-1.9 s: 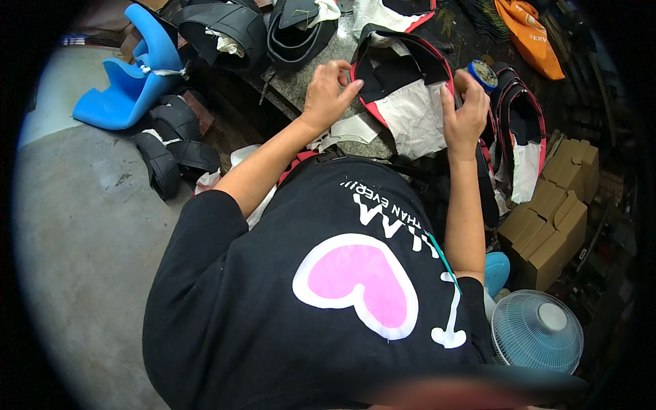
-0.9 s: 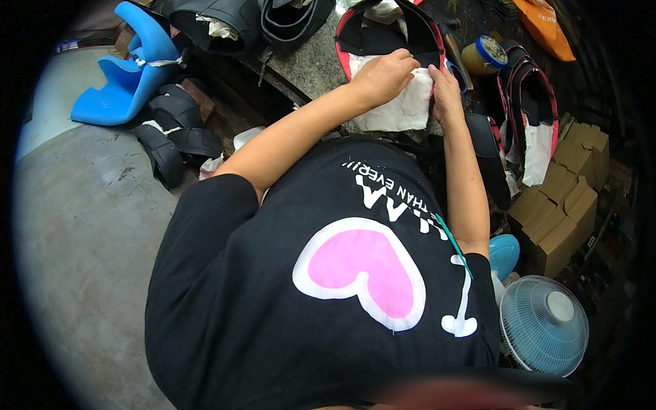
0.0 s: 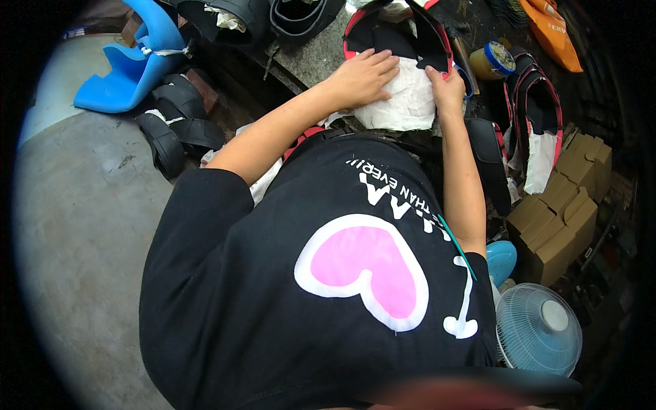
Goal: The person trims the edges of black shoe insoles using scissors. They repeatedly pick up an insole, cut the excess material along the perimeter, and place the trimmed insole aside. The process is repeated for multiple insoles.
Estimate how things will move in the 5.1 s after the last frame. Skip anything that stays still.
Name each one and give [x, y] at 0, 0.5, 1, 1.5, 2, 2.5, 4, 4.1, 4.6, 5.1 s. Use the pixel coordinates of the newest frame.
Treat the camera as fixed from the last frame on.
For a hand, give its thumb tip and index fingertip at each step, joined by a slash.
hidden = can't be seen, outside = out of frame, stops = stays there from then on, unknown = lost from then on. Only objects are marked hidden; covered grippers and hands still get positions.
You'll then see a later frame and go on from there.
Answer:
black shoe upper with red edge and white lining: [400, 61] [401, 63] [395, 68] [395, 69] [395, 70] [396, 68] [406, 66] [406, 58] [408, 49] [358, 42]
left hand: [386, 91]/[398, 68] [394, 92]/[403, 73] [404, 86]/[416, 66] [404, 82]/[413, 68] [407, 72]/[417, 68] [380, 60]/[394, 53] [389, 45]/[407, 18] [379, 59]/[414, 35] [392, 30]/[403, 13] [369, 8]/outside
right hand: [426, 69]/[435, 64] [423, 74]/[424, 69] [421, 67]/[431, 79] [425, 65]/[429, 77] [423, 66]/[428, 78] [417, 69]/[430, 74] [459, 77]/[452, 52] [456, 91]/[446, 58] [460, 64]/[475, 40] [465, 77]/[470, 78]

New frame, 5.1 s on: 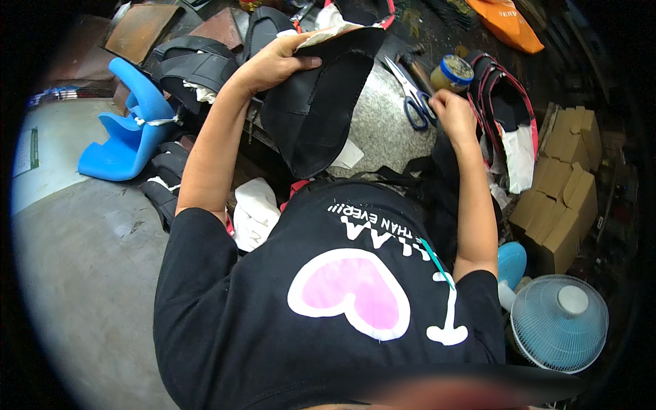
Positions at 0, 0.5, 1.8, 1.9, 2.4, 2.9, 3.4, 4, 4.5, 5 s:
black shoe upper with red edge and white lining: [320, 97] [299, 82] [330, 147] [330, 148] [335, 149] [344, 152] [335, 155] [337, 160] stops
blue-handled scissors: [411, 94] [408, 92] [422, 177] [426, 179] [432, 186] [429, 180] [410, 172] [402, 175] [405, 180] [405, 182]
left hand: [322, 63]/[331, 41] [266, 49]/[278, 8] [339, 130]/[363, 114] [342, 134]/[371, 118] [349, 140]/[381, 127] [366, 141]/[394, 121] [342, 146]/[350, 132] [348, 153]/[380, 118] [347, 154]/[389, 103] [347, 155]/[389, 103]
right hand: [429, 99]/[434, 98] [419, 114]/[430, 107] [455, 212]/[442, 183] [444, 217]/[449, 181] [444, 219]/[459, 191] [444, 207]/[458, 185] [441, 208]/[441, 183] [434, 208]/[445, 186] [435, 214]/[443, 194] [437, 212]/[441, 199]

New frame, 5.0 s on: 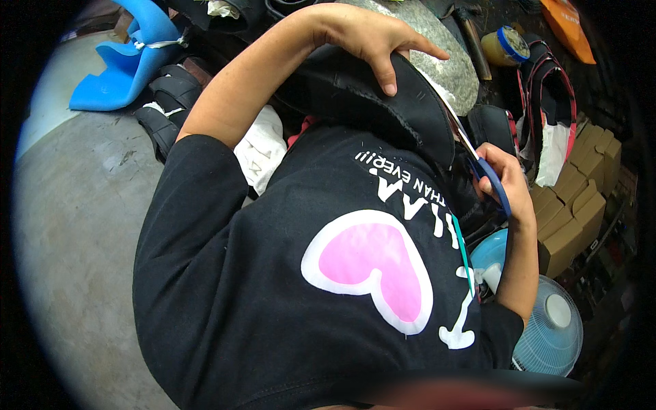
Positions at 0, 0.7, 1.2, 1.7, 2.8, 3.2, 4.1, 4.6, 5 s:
black shoe upper with red edge and white lining: [371, 100] [374, 100] [441, 39] [430, 59] [163, 147] [156, 139] [158, 144] stops
blue-handled scissors: [468, 146] [466, 142] [535, 110] [501, 86] [453, 54] [452, 52] [454, 41] stops
left hand: [385, 94]/[442, 51] [386, 93]/[444, 46] outside [406, 84]/[400, 62] [181, 155]/[172, 155] [184, 140]/[161, 150] [425, 58]/[451, 40] [399, 59]/[415, 41] [410, 59]/[419, 44]
right hand: [472, 183]/[474, 169] [469, 174]/[470, 162] [526, 125]/[501, 112] [457, 93]/[470, 88] [449, 57]/[449, 60] [448, 61]/[445, 65] [448, 61]/[476, 43] [561, 146]/[578, 147] [576, 153]/[581, 148]

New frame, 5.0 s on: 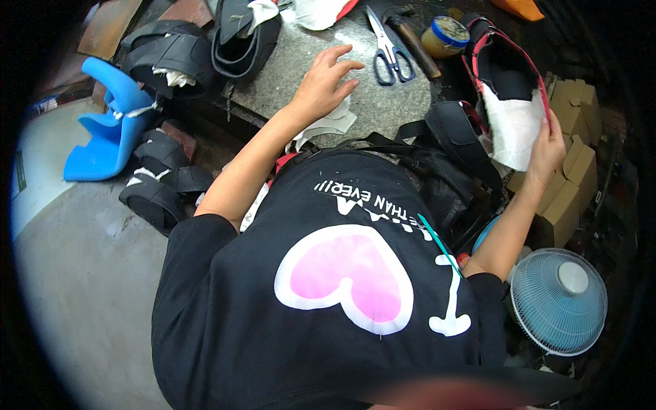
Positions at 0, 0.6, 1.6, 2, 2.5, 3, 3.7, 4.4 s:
black shoe upper with red edge and white lining: [510, 97] [449, 64] [344, 83] [350, 78] [348, 82] stops
left hand: [355, 82]/[360, 65] [330, 117]/[344, 99] [347, 82]/[356, 54] [350, 75]/[367, 43] [361, 64]/[355, 58] stops
right hand: [545, 116]/[549, 109] [504, 85]/[506, 71] [372, 70]/[380, 53] [377, 83]/[376, 60] [373, 88]/[369, 81] [371, 91]/[367, 83] [370, 90]/[368, 82] [380, 87]/[374, 78]

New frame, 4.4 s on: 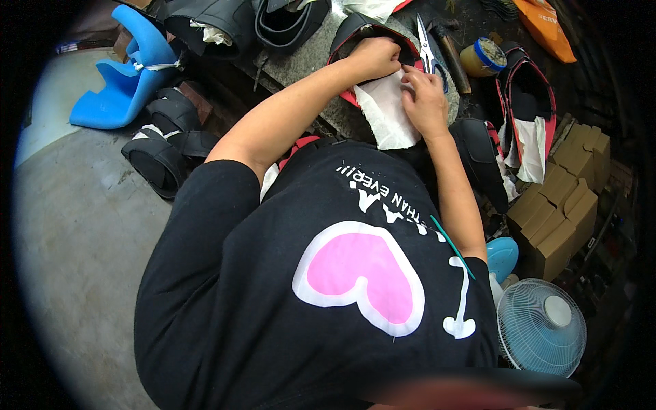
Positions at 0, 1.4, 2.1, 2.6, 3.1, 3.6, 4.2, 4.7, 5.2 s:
left hand: [397, 64]/[392, 57] [408, 55]/[402, 52] [391, 68]/[392, 61] [393, 82]/[393, 60] [393, 74]/[396, 58] [388, 77]/[401, 68] [390, 80]/[401, 72] [396, 80]/[404, 70] [391, 84]/[403, 78]
right hand: [411, 91]/[408, 81] [411, 66]/[424, 57] [411, 65]/[427, 61] [417, 69]/[431, 58] [410, 69]/[426, 54] [413, 68]/[426, 52] [414, 61]/[427, 45] [415, 61]/[431, 43] [411, 66]/[432, 48]

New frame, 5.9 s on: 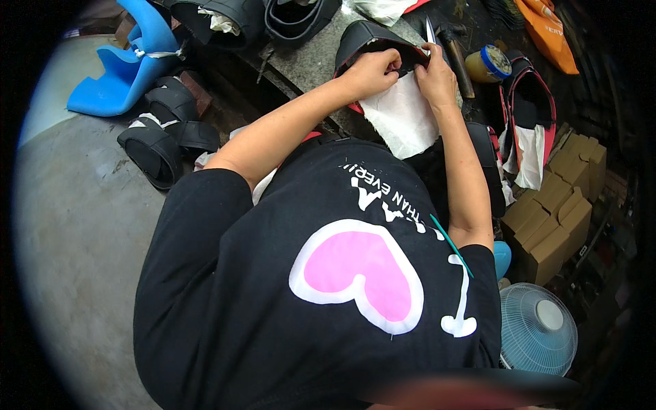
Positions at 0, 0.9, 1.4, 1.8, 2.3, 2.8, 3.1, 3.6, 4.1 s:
black shoe upper with red edge and white lining: [390, 86] [407, 69] [394, 71] [389, 75] [386, 77] [384, 75] stops
left hand: [396, 73]/[398, 65] [374, 65]/[379, 60] [370, 88]/[373, 73] [355, 99]/[357, 93] [362, 94]/[358, 84] [365, 94]/[359, 81] [353, 78]/[358, 72] [355, 90]/[368, 82] [350, 95]/[357, 87]
right hand: [417, 64]/[428, 45] [389, 104]/[390, 86] [391, 83]/[392, 83] [384, 89]/[387, 87] [372, 114]/[376, 102] [374, 109]/[381, 100] [373, 99]/[378, 95] [382, 102]/[384, 97] [374, 117]/[366, 103]

